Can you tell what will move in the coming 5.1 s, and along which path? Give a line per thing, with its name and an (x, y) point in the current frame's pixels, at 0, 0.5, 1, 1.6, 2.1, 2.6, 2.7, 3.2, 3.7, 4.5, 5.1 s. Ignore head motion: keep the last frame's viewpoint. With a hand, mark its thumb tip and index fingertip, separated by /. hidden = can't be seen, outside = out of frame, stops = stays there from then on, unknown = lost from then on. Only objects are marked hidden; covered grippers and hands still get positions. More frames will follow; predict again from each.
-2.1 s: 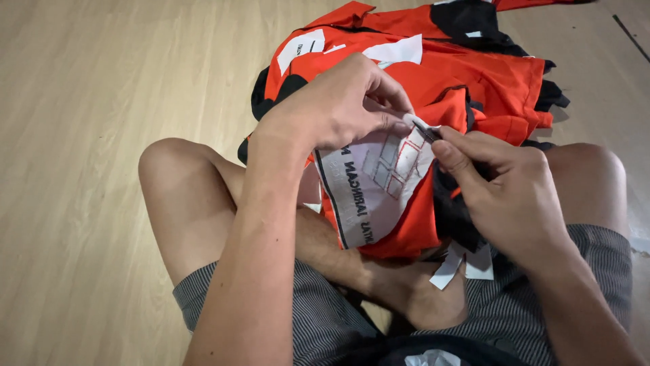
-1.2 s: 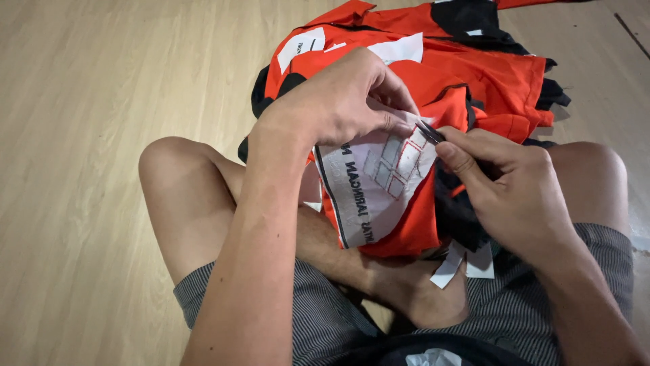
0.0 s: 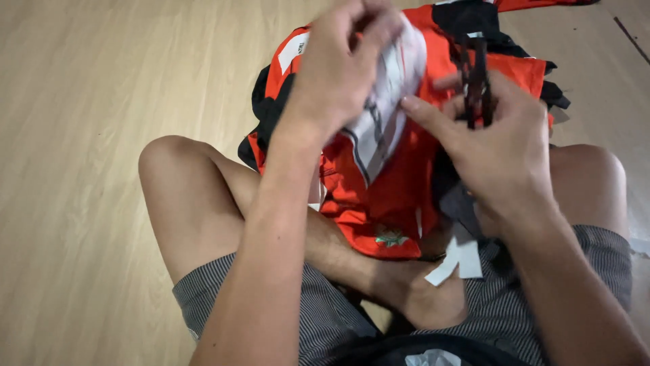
black thread snips: (476, 86) (455, 123) (463, 117) (477, 108) (494, 91) (470, 99) (464, 105) (563, 56) (537, 94) (520, 134) (501, 133)
red and black shirt with white embroidery backing: (391, 158) (399, 151) (426, 151) (405, 165) (399, 170) (393, 171) (390, 168) (421, 161) (417, 164) (389, 166) (383, 157)
left hand: (391, 25)/(394, 25) (399, 127)/(372, 94) (354, 90)/(346, 71) (394, 149)/(358, 75) (388, 104)/(373, 111) (370, 106)/(375, 113) (366, 101)/(376, 111) (403, 78)/(414, 80) (370, 131)/(386, 107) (372, 113)/(373, 108) (349, 83)/(352, 101)
right hand: (411, 110)/(433, 95) (446, 133)/(446, 142) (534, 118)/(541, 145) (425, 123)/(447, 136) (445, 91)/(439, 113) (421, 125)/(421, 119) (417, 133)/(420, 127) (510, 87)/(487, 72) (476, 113)/(468, 98) (459, 138)/(461, 119) (481, 119)/(485, 130)

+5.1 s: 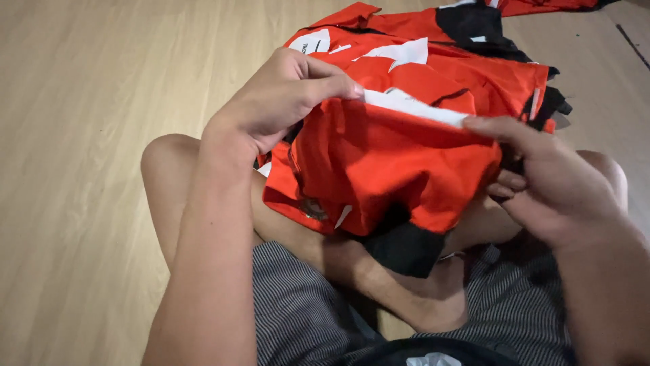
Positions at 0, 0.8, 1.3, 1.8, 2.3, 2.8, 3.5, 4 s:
black thread snips: (505, 141) (480, 138) (477, 134) (510, 104) (464, 136) (467, 137) (478, 147) (466, 167)
red and black shirt with white embroidery backing: (386, 163) (390, 173) (389, 174) (399, 131) (396, 154) (398, 159) (395, 145) (400, 142)
left hand: (353, 88)/(356, 106) (353, 94)/(333, 110) (355, 106)/(357, 110) (402, 14)/outside (396, 128)/(383, 130) (409, 132)/(399, 145) (436, 139)/(407, 115) (437, 157)/(406, 115)
right hand: (485, 126)/(488, 138) (451, 146)/(440, 159) (456, 149)/(445, 150) (481, 91)/(463, 101) (439, 125)/(418, 132) (442, 131)/(422, 131) (483, 162)/(465, 158) (476, 185)/(467, 185)

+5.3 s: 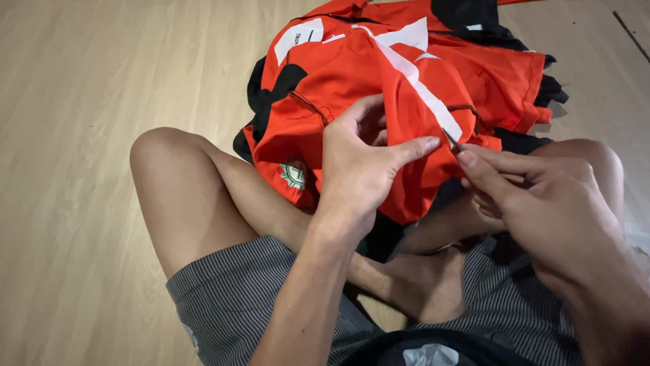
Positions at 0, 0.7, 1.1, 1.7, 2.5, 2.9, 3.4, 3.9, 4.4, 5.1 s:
black thread snips: (455, 145) (453, 139) (453, 139) (448, 134) (477, 114) (478, 117) (468, 120) (466, 88) (479, 117) (435, 142)
red and black shirt with white embroidery backing: (391, 132) (393, 132) (394, 133) (394, 134) (390, 137) (395, 137) (401, 141) stops
left hand: (433, 148)/(404, 101) (436, 154)/(403, 105) (436, 159)/(405, 108) (434, 163)/(411, 110) (410, 127)/(403, 118) (399, 127)/(397, 131) (410, 94)/(406, 127) (408, 93)/(406, 87) (421, 118)/(404, 94) (395, 108)/(368, 76)
right hand: (469, 157)/(460, 165) (465, 154)/(460, 149) (462, 158)/(463, 145) (459, 154)/(463, 141) (456, 121)/(445, 128) (451, 127)/(440, 132) (451, 121)/(439, 136) (441, 92)/(445, 116) (486, 133)/(475, 145) (440, 163)/(432, 152)

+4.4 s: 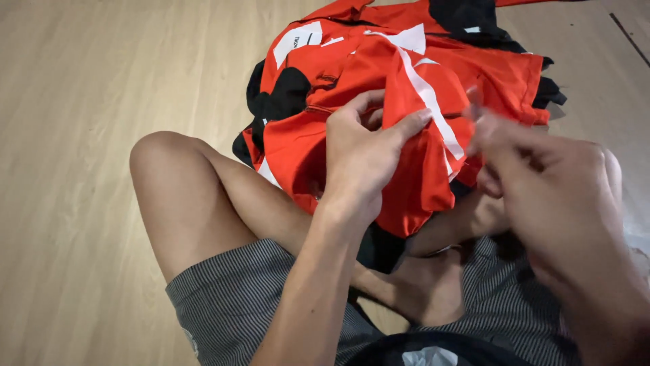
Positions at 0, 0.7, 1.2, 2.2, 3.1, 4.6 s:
black thread snips: (479, 120) (436, 144) (439, 149) (442, 134) (441, 126) (443, 117)
left hand: (421, 120)/(405, 96) (395, 110)/(369, 78) (403, 107)/(369, 38) (412, 114)/(370, 38) (415, 122)/(373, 40) (423, 131)/(384, 46)
right hand: (487, 136)/(475, 148) (441, 165)/(433, 154) (453, 173)/(440, 161) (448, 150)/(453, 136) (450, 144)/(447, 136) (450, 135)/(450, 127)

